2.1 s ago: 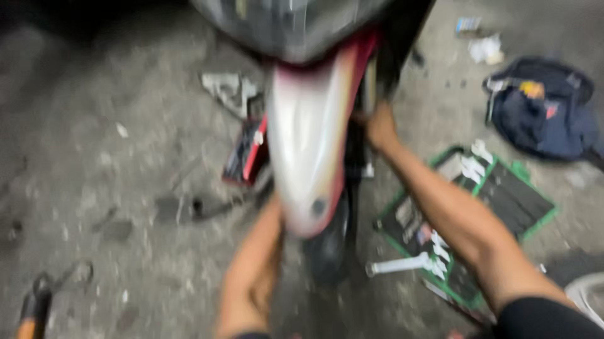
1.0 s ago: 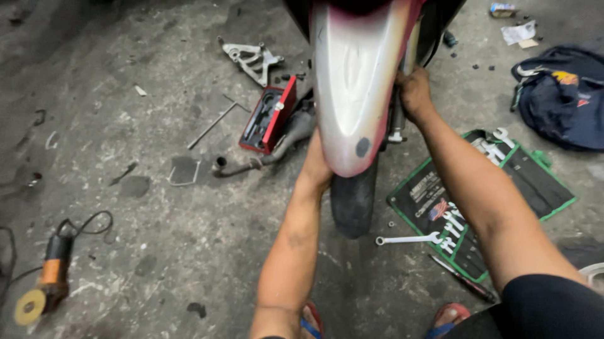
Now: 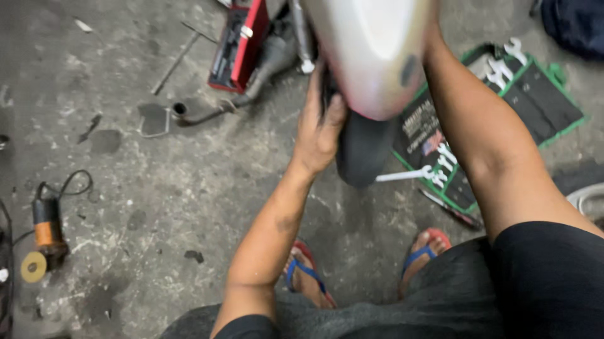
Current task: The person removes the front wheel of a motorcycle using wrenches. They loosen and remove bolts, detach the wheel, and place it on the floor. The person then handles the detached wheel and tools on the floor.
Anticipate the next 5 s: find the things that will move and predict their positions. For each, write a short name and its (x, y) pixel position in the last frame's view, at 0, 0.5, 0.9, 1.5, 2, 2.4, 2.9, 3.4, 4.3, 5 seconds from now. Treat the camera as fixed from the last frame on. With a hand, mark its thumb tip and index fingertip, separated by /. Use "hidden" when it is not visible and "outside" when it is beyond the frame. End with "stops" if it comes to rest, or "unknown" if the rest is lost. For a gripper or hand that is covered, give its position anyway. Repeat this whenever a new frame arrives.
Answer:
black motorcycle front wheel: (363, 146) (330, 156) (334, 164) (307, 150) (316, 140) (339, 161) (330, 138) (334, 125) (320, 121) (321, 127)
small axle nut: (381, 162) (380, 166) hidden hidden hidden hidden hidden hidden (355, 84) (368, 78)
left hand: (342, 102)/(321, 59) (310, 152)/(306, 117) (334, 160)/(319, 116) (277, 130)/(278, 115) (280, 129)/(279, 94) (318, 127)/(311, 74) (306, 98)/(305, 70) (331, 120)/(298, 92) (340, 120)/(291, 95) (330, 122)/(280, 101)
right hand: (383, 9)/(385, 11) (381, 176)/(379, 163) (402, 134)/(401, 122) (382, 216)/(371, 204) (365, 183)/(365, 179) (400, 57)/(400, 61) (384, 34)/(383, 37) (359, 44)/(359, 42) (349, 62)/(348, 56) (359, 54)/(366, 36)

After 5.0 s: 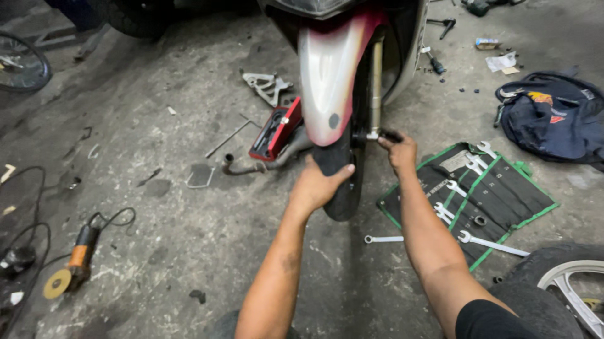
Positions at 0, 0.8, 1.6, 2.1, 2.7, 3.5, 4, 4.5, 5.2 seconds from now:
right hand: (375, 135)/(380, 124) (388, 136)/(389, 125) (378, 127)/(377, 140) (381, 121)/(377, 144) (380, 120)/(373, 136) (380, 121)/(376, 137) (378, 120)/(376, 140) (378, 117)/(377, 131) (379, 118)/(379, 128)

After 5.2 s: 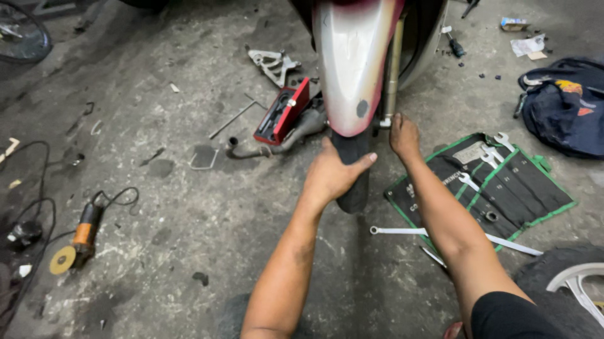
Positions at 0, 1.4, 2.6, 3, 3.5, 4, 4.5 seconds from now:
silver combination wrench: (400, 231) (400, 231) (403, 146) (396, 133) (392, 144) stops
left hand: (374, 159)/(325, 141) (332, 188)/(328, 180) (317, 145)/(339, 155) (322, 148)/(340, 152) (329, 145)/(342, 158) (335, 146)/(341, 150) (334, 147)/(340, 153)
right hand: (394, 104)/(393, 115) (392, 105)/(389, 125) (406, 130)/(398, 139) (391, 116)/(386, 123) (398, 118)/(390, 130) (399, 117)/(391, 129) (392, 118)/(385, 130)

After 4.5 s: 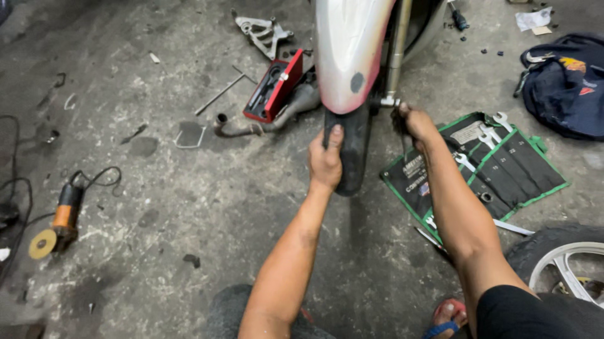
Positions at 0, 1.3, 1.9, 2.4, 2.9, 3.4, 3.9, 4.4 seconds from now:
black motorcycle front wheel: (351, 149) (353, 140) (360, 145) (361, 149) (370, 130) (367, 143) (359, 145) (360, 156)
silver combination wrench: (404, 122) (397, 132) (401, 133) (407, 128) (403, 132) (398, 135) (422, 127) (459, 202)
left hand: (336, 128)/(341, 135) (349, 139)/(349, 140) (375, 134)/(366, 116) (378, 136)/(366, 121) (395, 147)/(371, 121) (385, 147)/(369, 130) (375, 143)/(362, 125) (365, 146)/(353, 113)
right hand: (396, 96)/(387, 110) (388, 125)/(389, 137) (413, 108)/(394, 135) (409, 103)/(398, 117) (380, 113)/(377, 106) (402, 99)/(393, 114) (422, 104)/(411, 129) (447, 202)/(461, 209)

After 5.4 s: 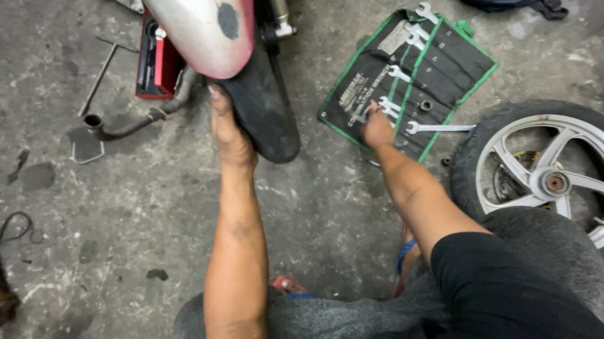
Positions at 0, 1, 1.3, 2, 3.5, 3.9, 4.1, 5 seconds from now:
black motorcycle front wheel: (262, 108) (245, 94) (250, 104) (249, 51) stops
silver combination wrench: (370, 115) (349, 120) (359, 147) outside outside outside outside outside
left hand: (210, 91)/(231, 65) (278, 101)/(247, 88) (310, 134)/(295, 122) unknown
right hand: (365, 123)/(369, 111) (349, 121)/(357, 115) (352, 135)/(355, 141) outside outside outside outside outside

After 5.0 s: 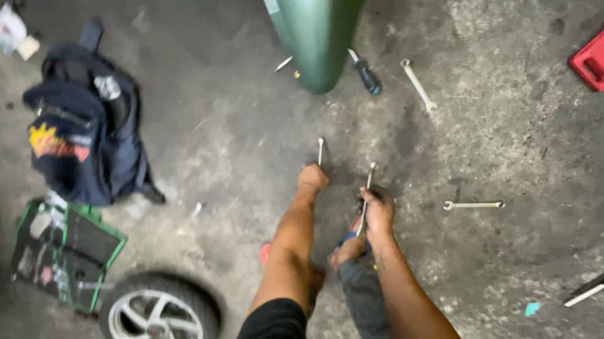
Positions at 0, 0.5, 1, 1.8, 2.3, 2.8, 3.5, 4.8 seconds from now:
silver combination wrench: (366, 198) (298, 274) outside outside outside outside outside outside
shorter silver combination wrench: (320, 158) (238, 256) outside outside outside outside outside outside
left hand: (332, 170)/(324, 165) (228, 289)/(249, 268) outside outside outside outside outside outside
right hand: (357, 173)/(358, 171) (287, 263)/(294, 251) outside outside outside outside outside outside

